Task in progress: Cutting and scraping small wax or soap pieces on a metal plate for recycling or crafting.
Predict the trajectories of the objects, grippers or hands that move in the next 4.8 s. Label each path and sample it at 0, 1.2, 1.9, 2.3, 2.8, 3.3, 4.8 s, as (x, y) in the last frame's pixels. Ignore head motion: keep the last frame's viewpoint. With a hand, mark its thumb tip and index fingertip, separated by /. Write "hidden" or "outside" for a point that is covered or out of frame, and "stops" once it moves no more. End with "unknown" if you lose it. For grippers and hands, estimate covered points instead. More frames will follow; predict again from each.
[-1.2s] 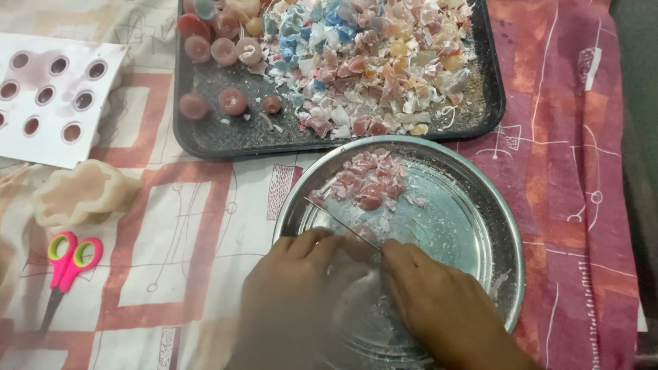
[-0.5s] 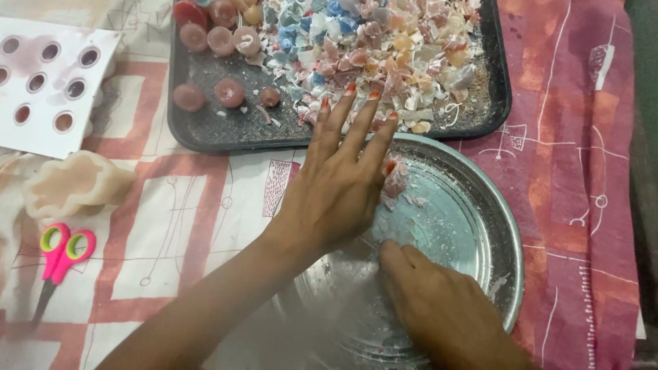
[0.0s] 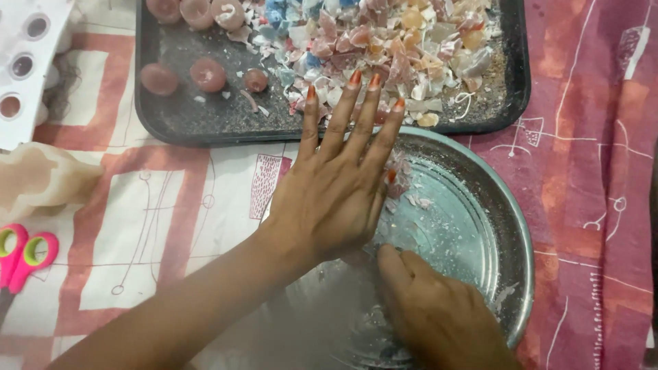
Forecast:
knife with dark blade: hidden (375, 225) (366, 232) (351, 239) (363, 246) (374, 253) (399, 218)
round dusty-pink wax piece: hidden (359, 247) (352, 248) (358, 250) hidden hidden (379, 274)
left hand: (391, 174)/(393, 104) (372, 168)/(368, 103) (368, 274)/(335, 257) (365, 273)/(334, 261) (390, 254)/(363, 231) (383, 189)/(380, 126) (361, 219)/(351, 177)
right hand: (393, 286)/(389, 263) (403, 261)/(404, 239) (397, 283)/(405, 271) (389, 291)/(390, 263) (400, 281)/(400, 258) (401, 279)/(402, 254) (417, 250)/(433, 241)

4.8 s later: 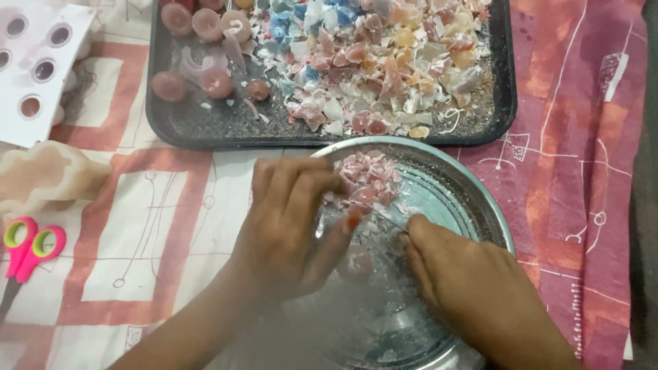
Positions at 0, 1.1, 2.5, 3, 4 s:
knife with dark blade: (389, 219) (398, 223) (416, 229) stops
round pink wax disc: (216, 83) (216, 83) (177, 47) hidden hidden
round pink wax disc: (169, 86) (169, 86) (184, 77) hidden hidden
left hand: (351, 211)/(343, 175) (295, 179)/(273, 161) (182, 56)/(185, 34) (197, 68)/(201, 65) (248, 103)/(246, 70)
right hand: (404, 248)/(420, 241) (395, 254)/(425, 265) (423, 256)/(429, 262) (424, 262)/(430, 270) (423, 263)/(432, 268)

